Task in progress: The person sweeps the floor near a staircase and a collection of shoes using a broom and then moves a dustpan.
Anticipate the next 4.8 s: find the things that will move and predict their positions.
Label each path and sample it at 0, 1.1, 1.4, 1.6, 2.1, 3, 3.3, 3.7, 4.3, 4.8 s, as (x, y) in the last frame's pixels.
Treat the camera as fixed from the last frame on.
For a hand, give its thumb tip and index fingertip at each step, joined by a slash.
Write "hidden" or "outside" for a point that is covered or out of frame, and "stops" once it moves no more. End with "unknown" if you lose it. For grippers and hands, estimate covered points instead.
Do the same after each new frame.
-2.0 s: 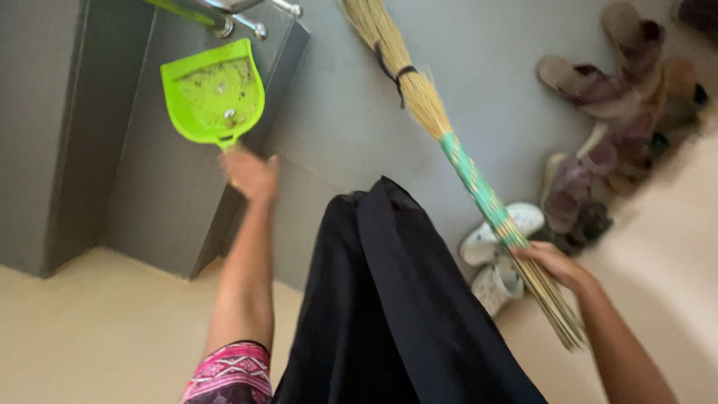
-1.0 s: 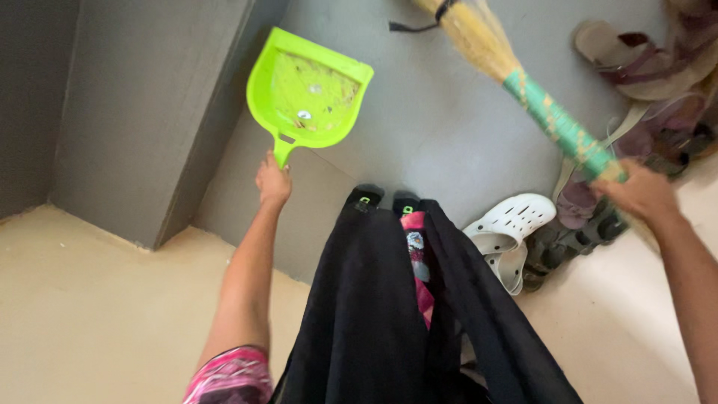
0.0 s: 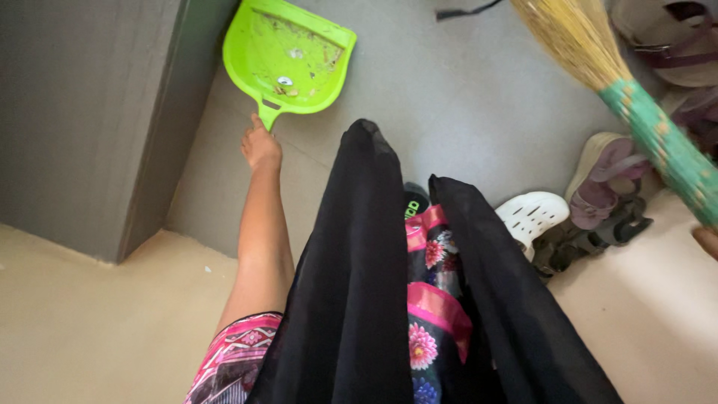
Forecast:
lime green plastic dustpan: (286, 62) (240, 88) (101, 136) (2, 117) outside outside stops
straw broom with teal-wrapped handle: (615, 90) (561, 185) (527, 194) (501, 190) (472, 220) outside outside outside outside outside
left hand: (271, 137)/(251, 114) (261, 169)/(240, 148) (184, 223)/(152, 204) (137, 206)/(97, 192) (174, 173)/(117, 164) outside outside outside outside outside
right hand: (632, 229)/(675, 219) (649, 389)/(687, 381) outside/(623, 396) (561, 391)/(586, 381) outside/(549, 392) outside outside outside outside outside

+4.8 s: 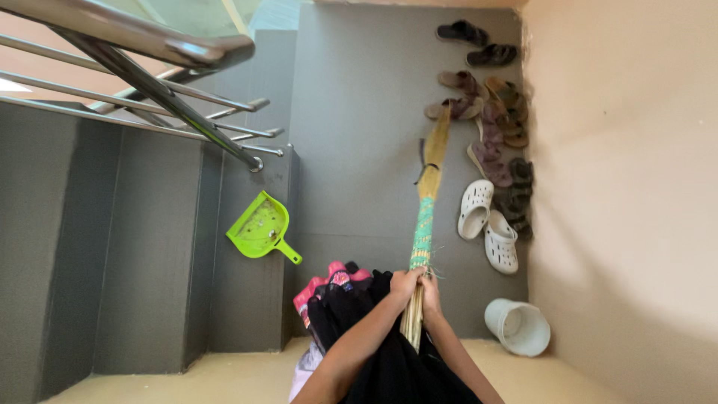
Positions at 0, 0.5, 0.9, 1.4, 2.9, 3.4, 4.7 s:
straw broom with teal-wrapped handle: (425, 217) (391, 228) (415, 241) (413, 226) (400, 220) (387, 231) (399, 203)
left hand: (422, 268)/(418, 278) (401, 270)/(400, 281) (412, 275)/(402, 285) (413, 269)/(411, 280) (403, 268)/(398, 277) (392, 268)/(387, 281) (402, 247)/(394, 252)
right hand: (420, 277)/(420, 268) (399, 277)/(395, 275) (407, 281)/(399, 282) (414, 278)/(414, 275) (402, 276)/(401, 271) (391, 271)/(386, 278) (403, 261)/(400, 248)

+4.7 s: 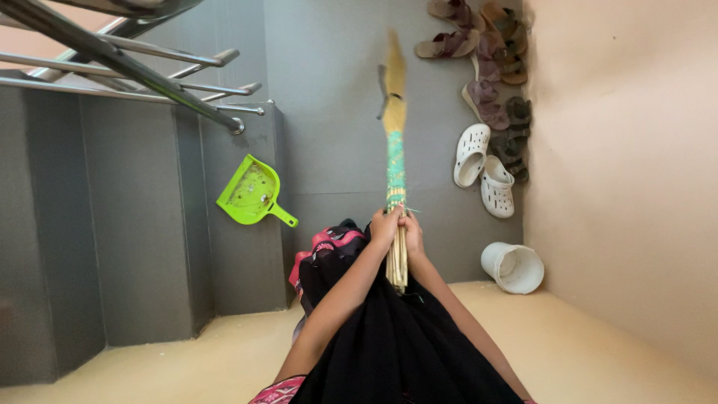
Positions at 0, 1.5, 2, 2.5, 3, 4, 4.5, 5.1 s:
straw broom with teal-wrapped handle: (395, 159) (385, 185) (395, 185) (383, 186) (390, 175) (403, 178) (392, 190) (382, 187)
left hand: (400, 206)/(392, 211) (396, 213)/(394, 226) (399, 216)/(393, 228) (394, 214)/(385, 226) (399, 212)/(392, 219) (407, 214)/(401, 220) (405, 223)/(395, 230) (390, 207)/(395, 217)
right hand: (402, 221)/(398, 207) (400, 225)/(395, 231) (402, 229)/(396, 233) (396, 226)/(390, 234) (403, 225)/(397, 228) (411, 229)/(405, 228) (411, 237)/(403, 243) (392, 216)/(382, 226)

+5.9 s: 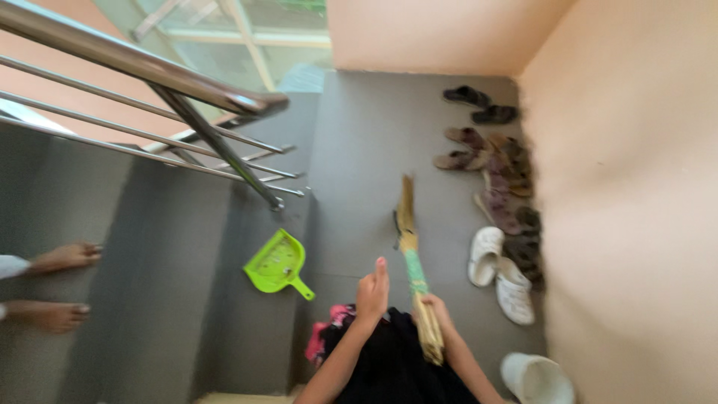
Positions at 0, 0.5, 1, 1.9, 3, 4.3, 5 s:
straw broom with teal-wrapped handle: (413, 265) (416, 267) (406, 264) (402, 265) (409, 246) (456, 260) (463, 260)
left hand: (380, 265)/(383, 290) (350, 269)/(365, 300) (407, 284)/(416, 294) (405, 292)/(415, 301) (424, 285)/(425, 289) (461, 304)/(460, 310) (466, 308)/(467, 314)
right hand: (425, 293)/(415, 303) (424, 296)/(414, 303) (410, 290)/(401, 295) (403, 296)/(394, 300) (420, 290)/(418, 283) (458, 310)/(456, 305) (466, 312)/(464, 303)

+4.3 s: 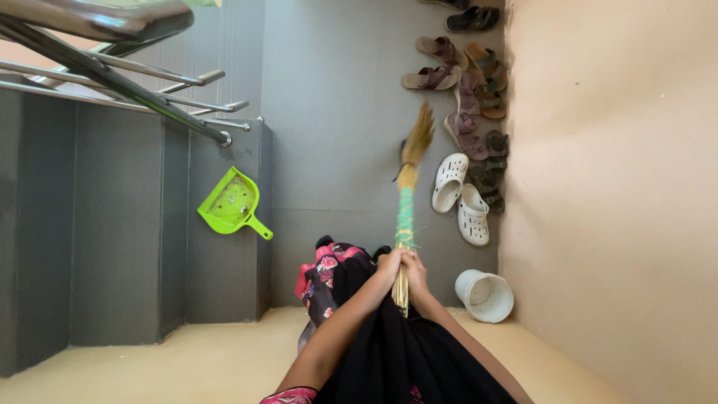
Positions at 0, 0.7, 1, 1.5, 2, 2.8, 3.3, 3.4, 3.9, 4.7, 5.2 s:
straw broom with teal-wrapped handle: (406, 205) (412, 205) (378, 217) (410, 202) (386, 205) (383, 194) (381, 213) (364, 212) (390, 206) (415, 165) (434, 139)
left hand: (408, 250)/(407, 254) (412, 254)/(414, 259) (387, 252)/(390, 259) (413, 252)/(410, 258) (403, 247)/(401, 255) (400, 243)/(396, 250) (376, 253)/(379, 259) (364, 249)/(368, 253) (384, 252)/(382, 259) (424, 190)/(432, 193) (449, 184)/(451, 187)
right hand: (404, 256)/(404, 249) (410, 259)/(411, 248) (388, 259)/(382, 254) (412, 257)/(409, 246) (403, 249)/(396, 244) (399, 247)/(393, 240) (376, 258)/(372, 254) (365, 257)/(361, 254) (383, 257)/(382, 251) (422, 200)/(416, 205) (452, 191)/(445, 188)

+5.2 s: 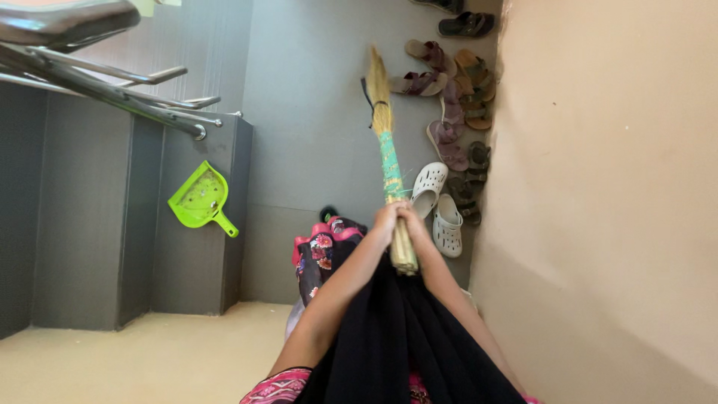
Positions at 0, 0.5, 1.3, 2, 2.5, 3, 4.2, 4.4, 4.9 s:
straw broom with teal-wrapped handle: (389, 157) (370, 145) (380, 113) (375, 101) (355, 97) (392, 82) (383, 57) (408, 35) (388, 61)
left hand: (402, 203)/(405, 206) (396, 188)/(398, 195) (397, 160)/(396, 171) (397, 150)/(393, 163) (372, 131)/(376, 140) (401, 122)/(400, 127) (413, 102)/(403, 113) (424, 89)/(416, 101) (421, 108)/(415, 119)
right hand: (399, 212)/(395, 208) (398, 198)/(397, 186) (400, 167)/(399, 155) (400, 152)/(398, 142) (370, 133)/(364, 136) (392, 123)/(389, 126) (411, 102)/(403, 99) (420, 84)/(413, 83) (421, 103)/(413, 99)

